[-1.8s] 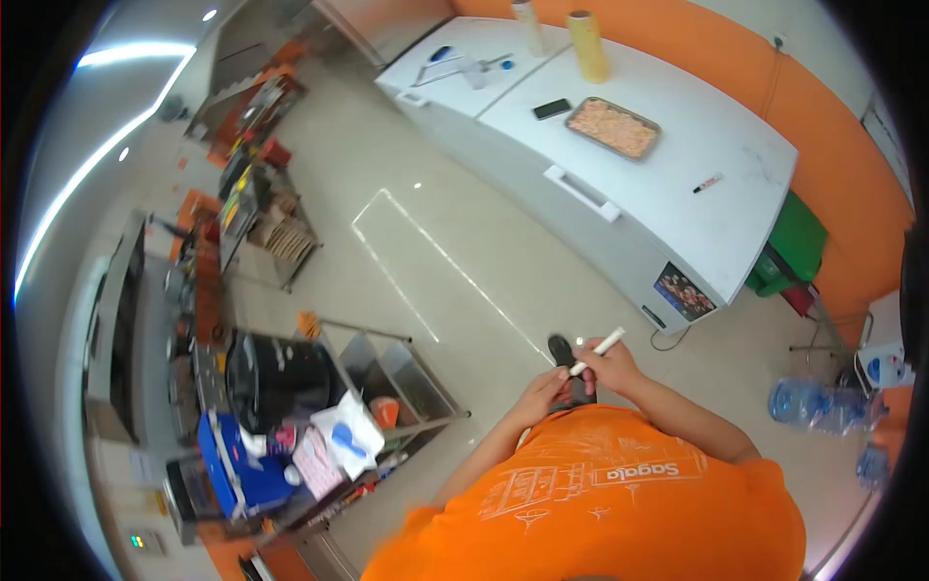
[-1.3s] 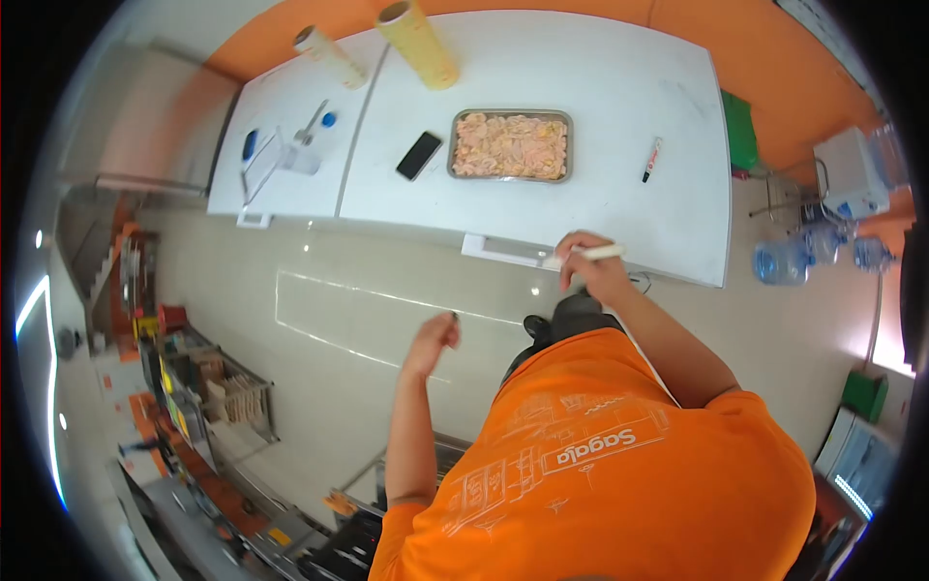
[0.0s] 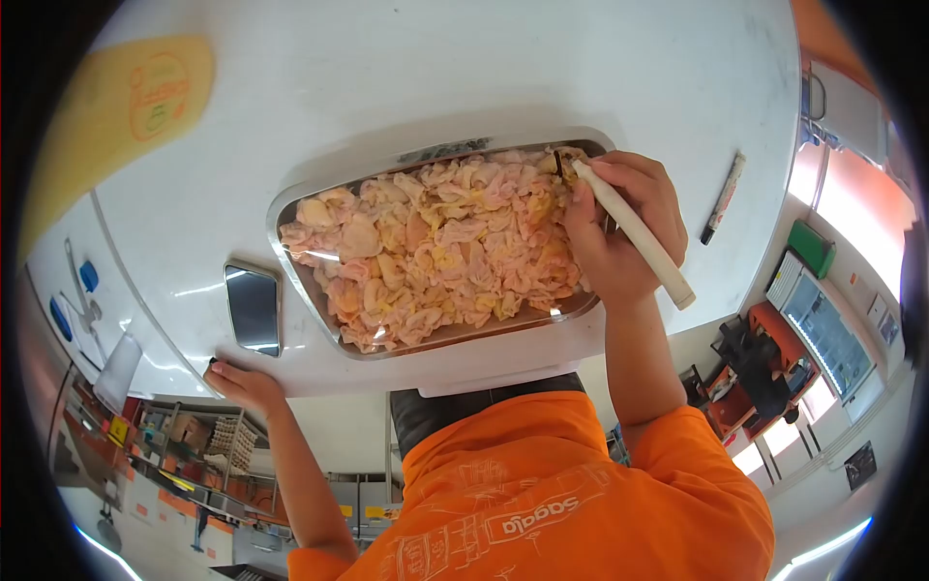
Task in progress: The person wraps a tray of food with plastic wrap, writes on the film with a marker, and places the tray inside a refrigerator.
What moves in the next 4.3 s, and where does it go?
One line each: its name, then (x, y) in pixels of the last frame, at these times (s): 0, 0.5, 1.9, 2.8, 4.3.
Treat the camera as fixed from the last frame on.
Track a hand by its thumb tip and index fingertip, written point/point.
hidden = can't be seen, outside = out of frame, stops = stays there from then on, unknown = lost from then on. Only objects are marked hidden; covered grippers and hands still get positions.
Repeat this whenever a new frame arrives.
white marker pen: (633, 231) (626, 227) (644, 257) (642, 231) (469, 385)
right hand: (579, 182)/(602, 169) (584, 178)/(604, 168) (594, 211)/(616, 203) (604, 183)/(620, 172) (438, 344)/(432, 334)

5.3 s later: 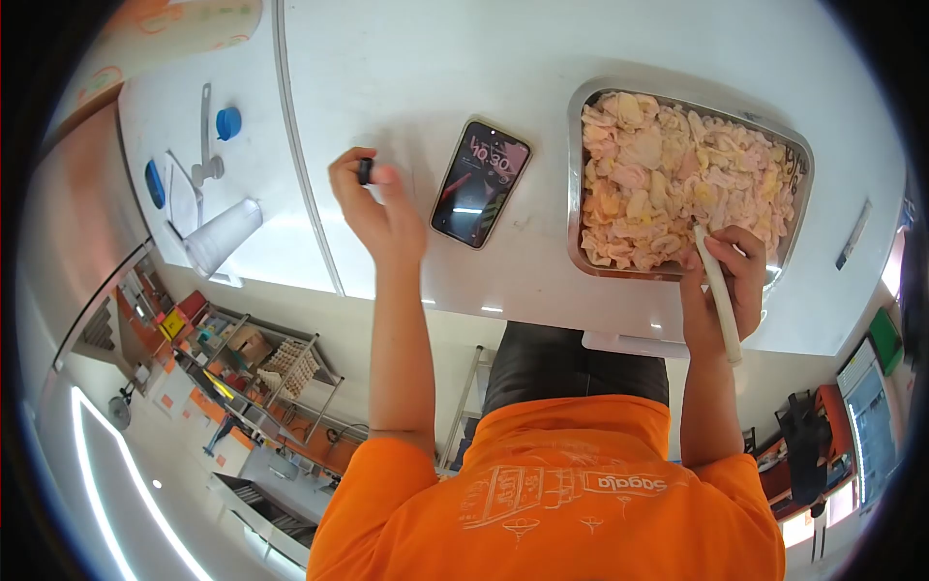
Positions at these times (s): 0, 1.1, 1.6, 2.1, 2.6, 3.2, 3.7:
white marker pen: (718, 292) (703, 178) (704, 172) (705, 185) (711, 190) (714, 190) (731, 192)
black marker cap: (364, 170) (362, 158) (361, 157) hidden hidden hidden (372, 137)
left hand: (401, 158)/(380, 164) (370, 139)/(375, 151) (370, 138)/(376, 153) (373, 135)/(378, 152) (371, 136)/(376, 144) (374, 133)/(376, 138) (373, 129)/(378, 148)
right hand: (693, 254)/(709, 238) (663, 141)/(675, 122) (666, 134)/(677, 118) (666, 149)/(676, 134) (671, 152)/(683, 136) (677, 154)/(691, 138) (691, 153)/(708, 140)

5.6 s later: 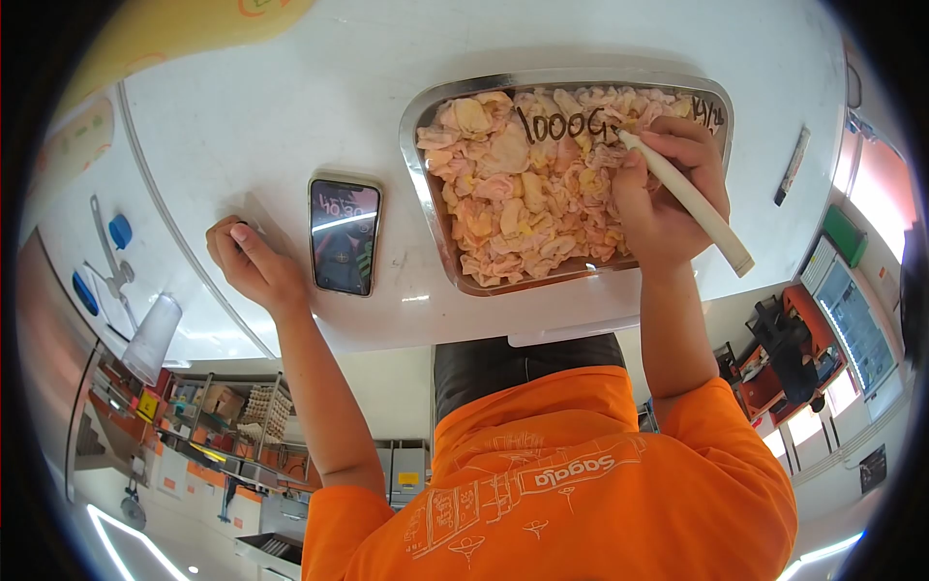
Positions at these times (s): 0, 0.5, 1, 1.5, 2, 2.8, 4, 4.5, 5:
white marker pen: (687, 200) (691, 195) (691, 189) (638, 258) (564, 262) (618, 233) (651, 277) (610, 296) (586, 269)
black marker cap: hidden (243, 224) (241, 223) (240, 226) (244, 228) (249, 228) (267, 206) stops
right hand: (632, 148)/(649, 138) (631, 144)/(648, 136) (633, 144)/(649, 133) (595, 212)/(616, 197) (545, 222)/(565, 202) (589, 198)/(615, 178) (627, 230)/(647, 220) (579, 249)/(595, 239) (547, 219)/(561, 210)

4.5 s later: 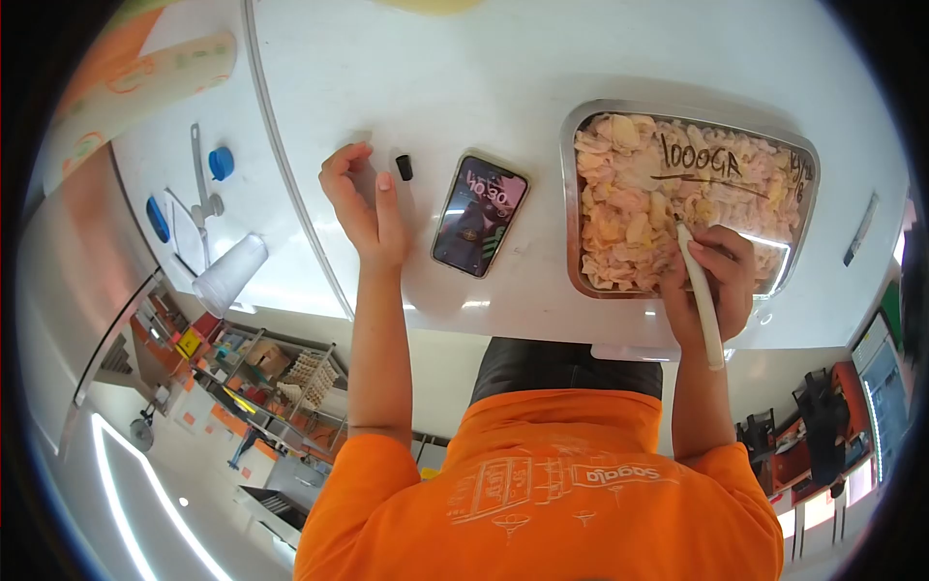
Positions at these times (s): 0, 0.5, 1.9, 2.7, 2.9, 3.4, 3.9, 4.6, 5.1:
white marker pen: (701, 295) (686, 269) (716, 260) (733, 265) (737, 270) (684, 251) (741, 269) (687, 298) (689, 306)
left hand: (388, 172)/(362, 146) (387, 176)/(377, 152) stops
right hand: (680, 254)/(697, 244) (660, 223)/(675, 215) (686, 217)/(703, 209) (702, 222)/(720, 215) (707, 226)/(726, 217) (652, 213)/(671, 204) (712, 229)/(730, 222) (658, 263)/(674, 254) (657, 272)/(673, 265)

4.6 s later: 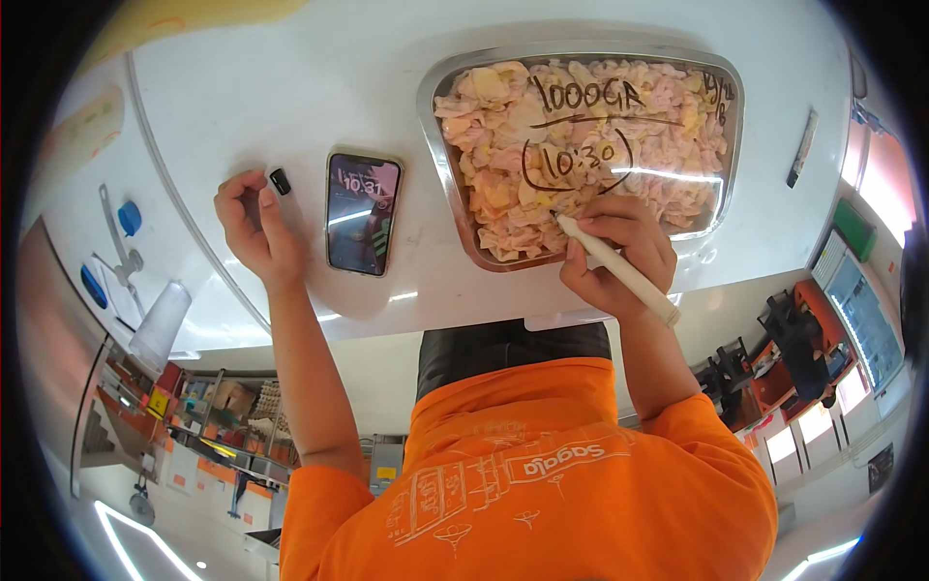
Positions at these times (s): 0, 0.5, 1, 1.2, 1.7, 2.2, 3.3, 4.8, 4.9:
white marker pen: (617, 269) (622, 277) (629, 267) (636, 264) (647, 261) (653, 262) (666, 248) (693, 249) (689, 243)
right hand: (575, 233)/(590, 220) (576, 244)/(593, 233) (586, 235)/(605, 223) (594, 231)/(610, 224) (606, 228)/(622, 216) (608, 226)/(628, 214) (631, 213)/(651, 206) (655, 211)/(670, 203) (652, 210)/(666, 203)

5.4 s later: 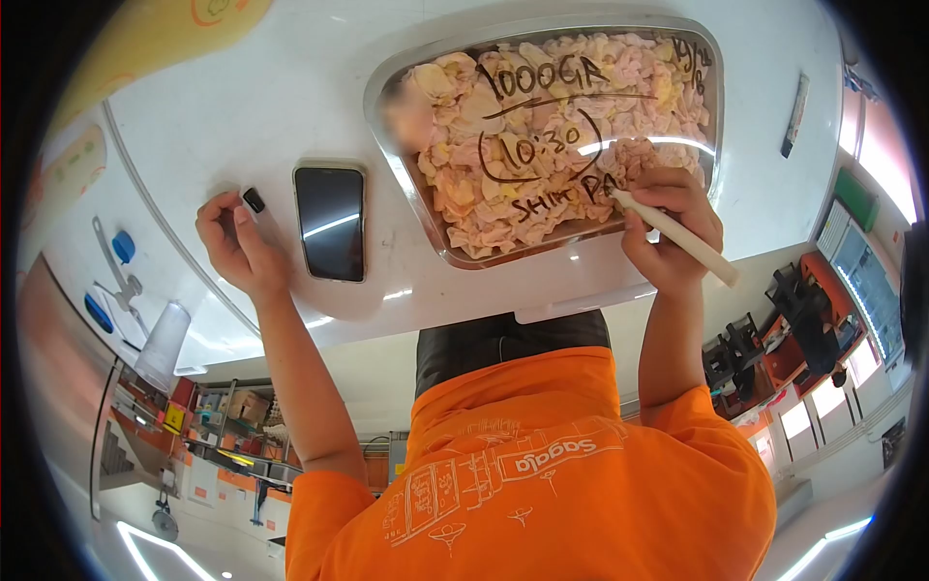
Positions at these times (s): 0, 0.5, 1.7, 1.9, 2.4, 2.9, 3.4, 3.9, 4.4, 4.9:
white marker pen: (675, 235) (704, 238) (779, 316) (777, 288) (825, 299) (832, 456) (817, 451) (803, 374) (788, 282) (763, 210)
black marker cap: (254, 200) (254, 200) (254, 200) (254, 200) (420, 244) (682, 332) (698, 335) (680, 265) (678, 155) (678, 155)
wrapped metal tray of raw chicken: (547, 139) (547, 139) (547, 139) (547, 139) (547, 139) (547, 139) (547, 139) (547, 139) (547, 139) (549, 165)
left hand: (236, 210)/(232, 193) (231, 213)/(229, 197) (282, 293)/(247, 284) (391, 370)/(361, 365) (262, 237)/(249, 240) (732, 451)/(738, 453) (747, 466)/(764, 471) (716, 402)/(730, 382) (428, 345)/(432, 308) (414, 302)/(425, 275)
right hand: (632, 204)/(647, 192) (654, 204)/(671, 193) (765, 290)/(752, 280) (760, 270)/(752, 267) (808, 287)/(803, 279) (806, 454)/(819, 447) (791, 467)/(799, 460) (781, 376)/(776, 364) (768, 175)/(768, 167) (709, 185)/(713, 180)

